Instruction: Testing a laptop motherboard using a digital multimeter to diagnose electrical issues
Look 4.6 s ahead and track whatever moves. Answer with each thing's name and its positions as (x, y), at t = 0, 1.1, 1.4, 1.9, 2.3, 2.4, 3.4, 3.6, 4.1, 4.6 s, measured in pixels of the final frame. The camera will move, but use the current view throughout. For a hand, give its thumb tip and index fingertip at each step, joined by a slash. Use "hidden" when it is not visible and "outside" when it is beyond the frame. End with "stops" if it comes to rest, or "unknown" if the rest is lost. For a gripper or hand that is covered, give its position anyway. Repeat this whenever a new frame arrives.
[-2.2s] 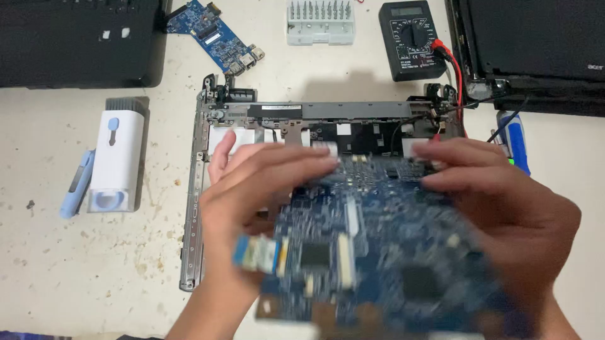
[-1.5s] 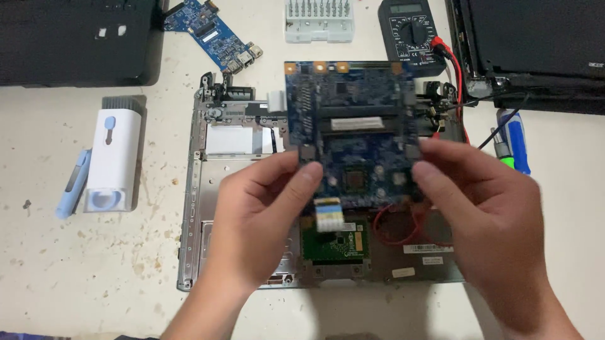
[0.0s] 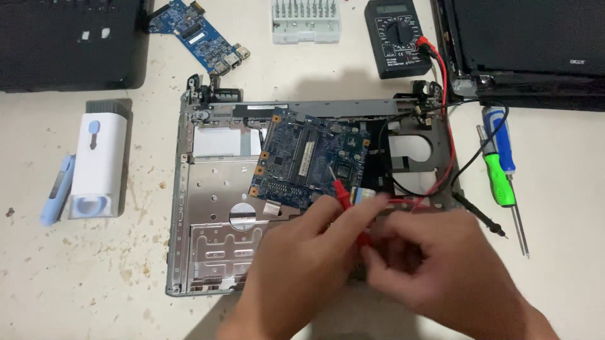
red multimeter probe: (346, 200) (347, 219) stops
black multimeter probe: (477, 213) (520, 166) (421, 172) (426, 179) (422, 186) stops
left hand: (350, 241)/(380, 200) (365, 237)/(360, 237) (368, 238)/(359, 238) (367, 236)/(358, 238) (369, 236)/(358, 238) (369, 237)/(358, 237) (367, 234)/(356, 239) (367, 234)/(357, 239) (365, 232)/(361, 234) (364, 231)/(357, 233)
right hand: (369, 259)/(390, 267) (592, 149)/(550, 161) (446, 166)/(429, 161) (400, 162)/(424, 179) (395, 164)/(416, 184) (395, 165)/(416, 183) (395, 164)/(414, 184) stops

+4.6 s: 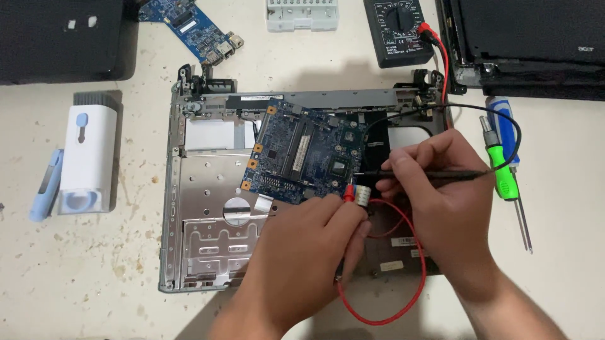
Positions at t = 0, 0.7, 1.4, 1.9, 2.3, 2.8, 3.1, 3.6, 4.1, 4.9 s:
left hand: (363, 225)/(356, 227) (370, 223)/(361, 227) (370, 220)/(357, 228) (369, 224)/(359, 229) (371, 224)/(360, 227) (368, 223)/(358, 230) (370, 225)/(361, 226) (373, 224)/(362, 229) (372, 219)/(359, 226) (374, 218)/(362, 223)

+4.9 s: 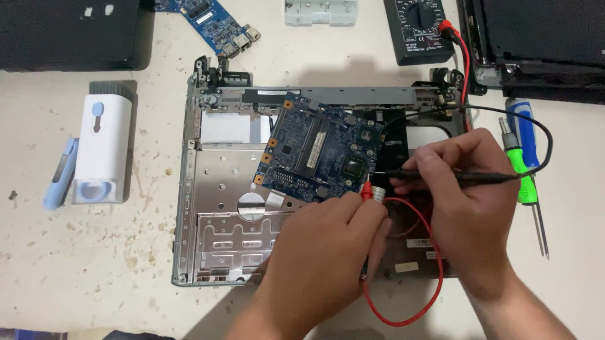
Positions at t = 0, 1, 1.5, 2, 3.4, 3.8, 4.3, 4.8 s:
black multimeter probe: (446, 177) (438, 180) stops
left hand: (386, 222)/(373, 226) (381, 215)/(371, 225) (384, 216)/(370, 227) (383, 217)/(369, 231) (387, 228)/(373, 231) (386, 235)/(373, 241) (383, 244)/(372, 244) (386, 239)/(373, 243)
right hand: (423, 148)/(439, 171) (412, 156)/(426, 175) (406, 156)/(419, 174) (409, 156)/(422, 177) (406, 155)/(417, 176) (403, 160)/(419, 180) (412, 155)/(421, 176) (411, 155)/(422, 176)

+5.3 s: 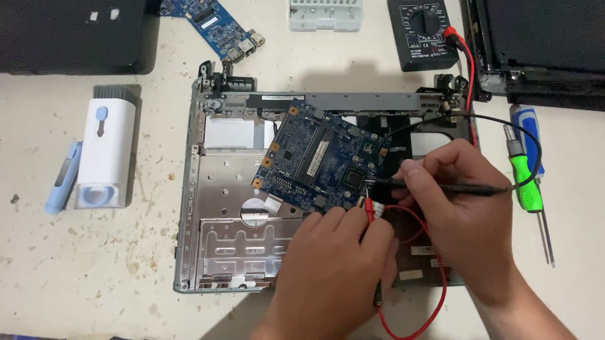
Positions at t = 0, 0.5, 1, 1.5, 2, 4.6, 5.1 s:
red multimeter probe: (371, 220) (372, 220) (371, 220) (371, 220) (372, 219) (363, 201) (362, 197)
black multimeter probe: (438, 187) (437, 189) (437, 188) (435, 187) (435, 187) (444, 200) (441, 197)
left hand: (380, 246)/(372, 249) (391, 246)/(378, 246) (388, 244)/(374, 247) (390, 240)/(374, 248) (387, 243)/(374, 248) (387, 217)/(377, 210) (384, 219)/(376, 204)
right hand: (411, 162)/(421, 183) (408, 165)/(418, 186) (406, 165)/(421, 186) (404, 164)/(418, 183) (399, 165)/(417, 183) unknown

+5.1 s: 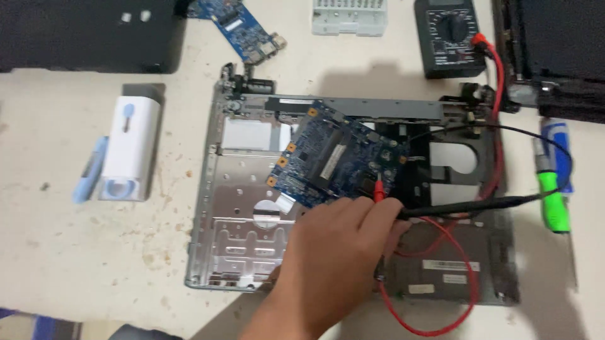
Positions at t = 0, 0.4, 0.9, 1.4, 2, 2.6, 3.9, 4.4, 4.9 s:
red multimeter probe: (380, 202) (378, 203) (376, 227) (385, 208) (384, 206) (387, 205) (393, 199) (453, 275) (565, 192)
black multimeter probe: (463, 207) (462, 206) (543, 155) (465, 180) (465, 180) (467, 180) (475, 192) (476, 227) outside
left hand: (401, 225)/(394, 210) (402, 223)/(394, 214) (401, 220)/(395, 196) (397, 222)/(398, 213) (393, 223)/(397, 210) (398, 220)/(397, 213) (404, 224)/(403, 211) (431, 259)/(453, 239) (368, 208)/(332, 137)

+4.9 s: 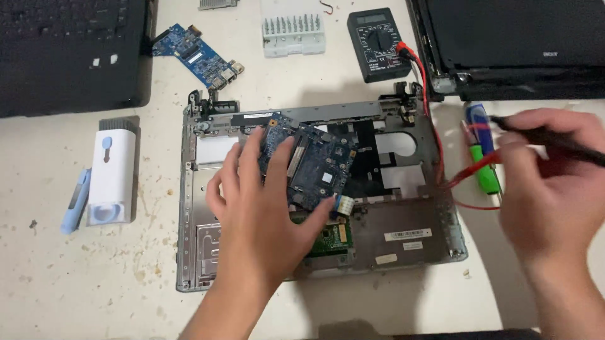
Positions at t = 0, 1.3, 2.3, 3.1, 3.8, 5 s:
blue laptop motherboard: (304, 165) (350, 159) (346, 170) (345, 167) (369, 187) (351, 177)
red multimeter probe: (484, 162) (466, 162) stops
left hand: (331, 200)/(293, 144) (317, 217)/(280, 153) (281, 193)/(281, 157) (289, 191)/(289, 171) (284, 190)/(293, 180) (307, 204)/(288, 160)
right hand: (505, 137)/(513, 127) (394, 187)/(383, 183) (408, 202)/(414, 145) (436, 148)/(409, 142) (413, 175)/(407, 154) (397, 189)/(391, 169)

